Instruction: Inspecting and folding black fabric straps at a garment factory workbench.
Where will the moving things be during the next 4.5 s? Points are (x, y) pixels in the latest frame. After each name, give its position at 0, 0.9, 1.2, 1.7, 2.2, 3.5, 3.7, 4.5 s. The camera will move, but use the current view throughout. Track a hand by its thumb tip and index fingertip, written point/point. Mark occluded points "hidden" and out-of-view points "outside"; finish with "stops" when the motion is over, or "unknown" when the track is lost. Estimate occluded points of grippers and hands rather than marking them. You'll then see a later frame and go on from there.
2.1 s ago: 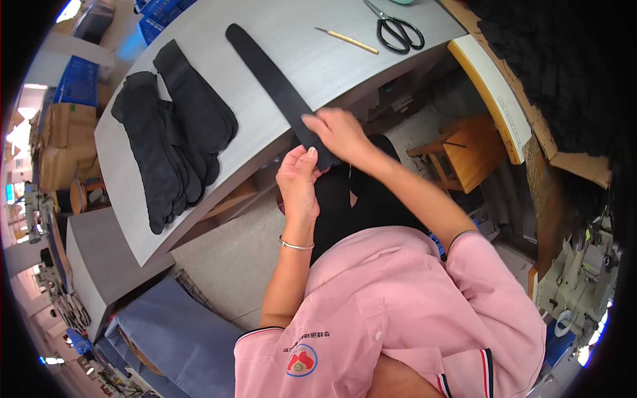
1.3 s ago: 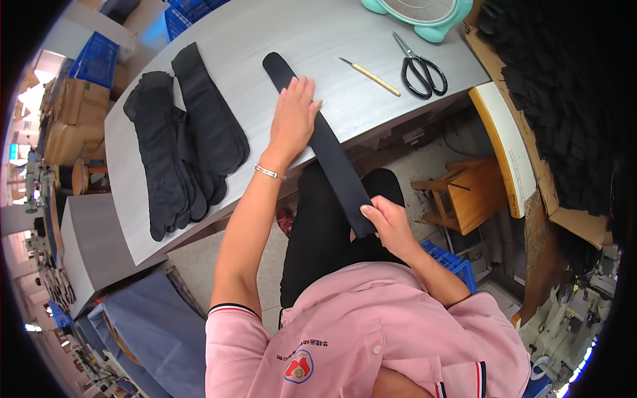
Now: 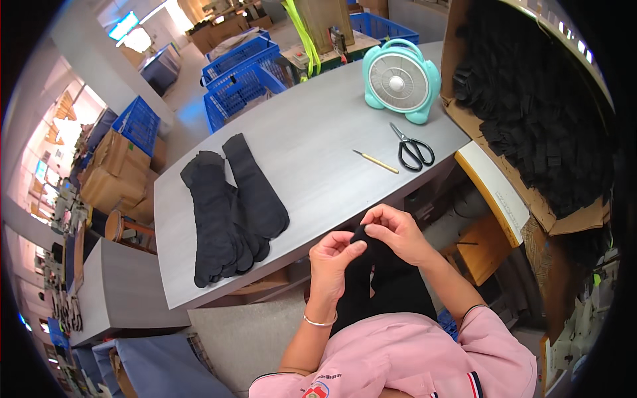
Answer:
black padded strap: (376, 244) (375, 253) (373, 253) (355, 241) (357, 226) (341, 199) (345, 192) (370, 251)
left hand: (360, 242)/(354, 233) (335, 246)/(337, 233) (339, 248)/(343, 238) (315, 191)/(318, 194) (345, 183)/(323, 162) (326, 220)/(310, 209) (359, 212)/(341, 192) (330, 174)/(312, 163)
right hand: (368, 228)/(368, 226) (358, 250)/(361, 244) (355, 253)/(360, 247) (358, 258)/(363, 261) (351, 231)/(353, 237) (378, 260)/(380, 233) (377, 238)/(378, 228) (425, 298)/(423, 300)

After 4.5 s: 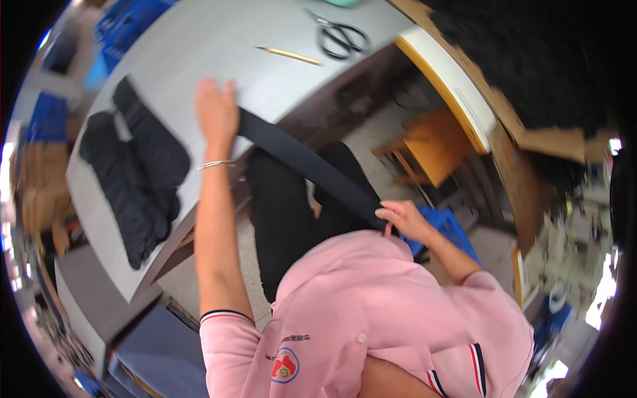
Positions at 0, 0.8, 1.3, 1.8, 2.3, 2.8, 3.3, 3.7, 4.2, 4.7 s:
black padded strap: (307, 163) (428, 258) hidden hidden hidden hidden hidden hidden hidden hidden
black fabric sleeve: (152, 133) (152, 133) (152, 133) (146, 125) (150, 123) (151, 102) (214, 108) (211, 109) (186, 96) (191, 87)
black fabric sleeve: hidden hidden hidden hidden hidden hidden (154, 139) (155, 146) (158, 141) (154, 116)
left hand: (237, 83)/(214, 77) (234, 88)/(215, 80) (214, 112)/(199, 105) (170, 138)/(167, 142) (164, 138)/(164, 145) (191, 104)/(190, 106) (197, 102)/(191, 98) (175, 116)/(162, 105) (175, 102)/(154, 93) (138, 90)/(124, 89)
right hand: (383, 213)/(381, 214) (406, 286)/(405, 281) (396, 246)/(393, 241) (404, 239)/(400, 236) (399, 237)/(395, 235) (399, 236)/(396, 232) (400, 227)/(398, 225) (358, 175)/(352, 165) (241, 145)/(228, 120) (247, 151)/(234, 122)

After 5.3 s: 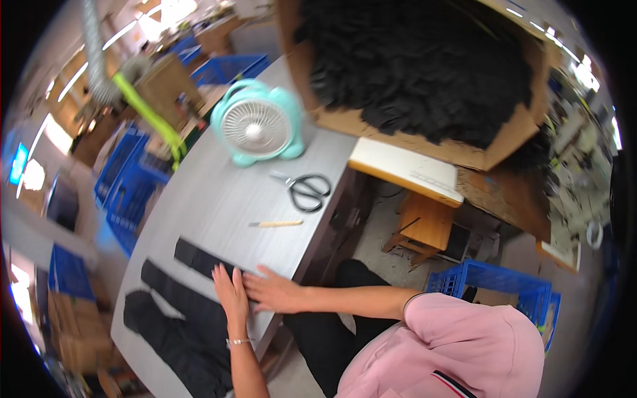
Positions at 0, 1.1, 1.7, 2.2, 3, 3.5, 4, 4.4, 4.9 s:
black fabric sleeve: (211, 267) (224, 264) (224, 264) (224, 264) (224, 264) (231, 275) (235, 287) stops
dark gray foam strip: hidden hidden (419, 123) (285, 303) (308, 289) (322, 292) (290, 311) (292, 315) (294, 316)
left hand: (238, 272)/(219, 264) (251, 263)/(229, 254) (238, 262)/(217, 259) (288, 304)/(291, 289) (338, 298)/(339, 293) (283, 301)/(277, 298) (269, 313)/(271, 306) (277, 318)/(272, 311) (272, 318)/(268, 312)
right hand: (259, 310)/(245, 287) (450, 77)/(451, 63) (413, 181)/(412, 175) (356, 318)/(355, 309) (311, 294)/(305, 276) (324, 293)/(320, 285) (284, 312)/(274, 292) (282, 314)/(275, 299) (277, 314)/(273, 306)

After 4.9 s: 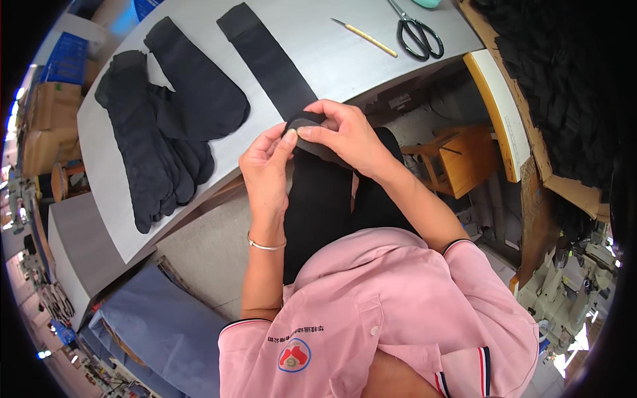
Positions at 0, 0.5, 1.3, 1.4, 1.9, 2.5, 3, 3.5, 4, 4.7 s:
black fabric sleeve: (271, 68) (271, 66) (271, 68) (271, 68) (275, 78) (282, 82) (279, 81) (275, 81) (278, 84) (283, 92)
dark gray foam strip: (320, 147) (347, 166) (348, 167) (347, 167) (330, 155) (335, 161) (337, 167) (337, 165) (340, 172) (347, 173)
left hand: (293, 135)/(289, 126) (287, 127)/(285, 120) (295, 125)/(294, 119) (294, 126)/(294, 120) (298, 134)/(305, 134) (309, 143)/(313, 142) (309, 140)/(312, 142) (309, 143)/(313, 144) (317, 145)/(312, 145) (326, 157)/(325, 153)
right hand: (305, 132)/(302, 121) (298, 125)/(297, 119) (303, 124)/(303, 119) (304, 124)/(304, 119) (313, 143)/(322, 122) (318, 151)/(327, 145) (319, 153)/(330, 150) (323, 156)/(333, 151) (327, 153)/(339, 152) (338, 160)/(340, 150)

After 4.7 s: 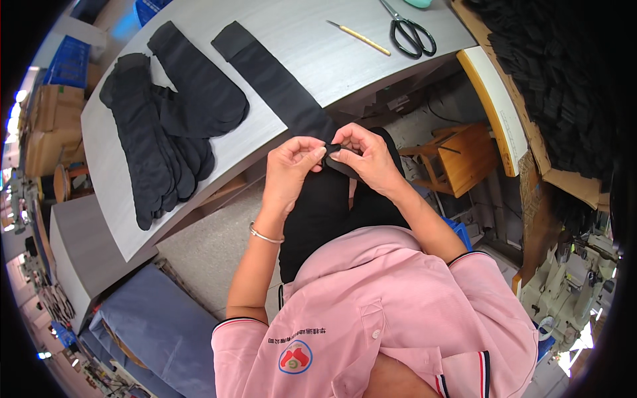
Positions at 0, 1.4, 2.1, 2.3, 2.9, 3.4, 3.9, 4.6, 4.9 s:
dark gray foam strip: (343, 167) (356, 163) (350, 166) (349, 168) (351, 166) (350, 166) (351, 169) (346, 162) (346, 166)
left hand: (323, 151)/(321, 148) (329, 135)/(342, 137) (340, 134)/(348, 130) (343, 138)/(350, 137) (328, 127)/(354, 138) (336, 133)/(351, 137) (352, 139)/(355, 144) (317, 126)/(345, 129) (337, 132)/(346, 134)
right hand: (334, 155)/(336, 145) (348, 139)/(350, 133) (347, 145)/(354, 140) (348, 145)/(362, 126) (344, 139)/(348, 134) (347, 147)/(355, 143) (345, 144)/(354, 143) (341, 138)/(346, 135) (342, 141)/(345, 133)

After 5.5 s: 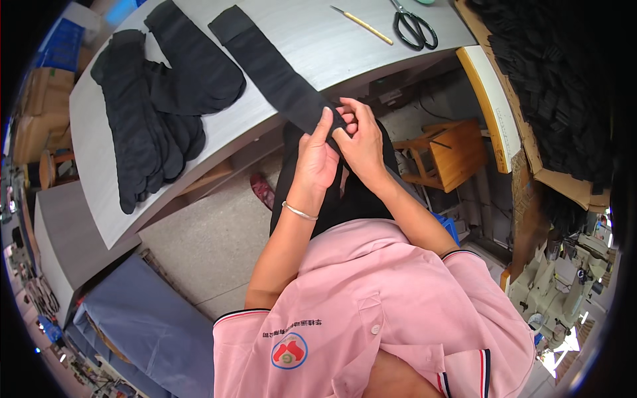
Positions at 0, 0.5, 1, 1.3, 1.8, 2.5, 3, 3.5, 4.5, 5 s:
black fabric sleeve: (277, 78) (276, 77) (280, 80) (282, 69) (285, 59) (285, 69) (287, 77) (282, 77) (290, 74) (284, 73)
dark gray foam strip: (340, 153) (351, 146) (354, 152) (342, 121) (347, 118) (344, 137) (359, 154) (351, 147) (351, 143) (345, 129)
right hand: (339, 129)/(344, 102) (353, 162)/(340, 133) (356, 159)/(342, 136) (342, 139)/(337, 125) (348, 137)/(336, 110) (346, 149)/(339, 128) (360, 173)/(349, 141) (357, 166)/(342, 136) (357, 163)/(340, 129) (351, 143)/(335, 117)

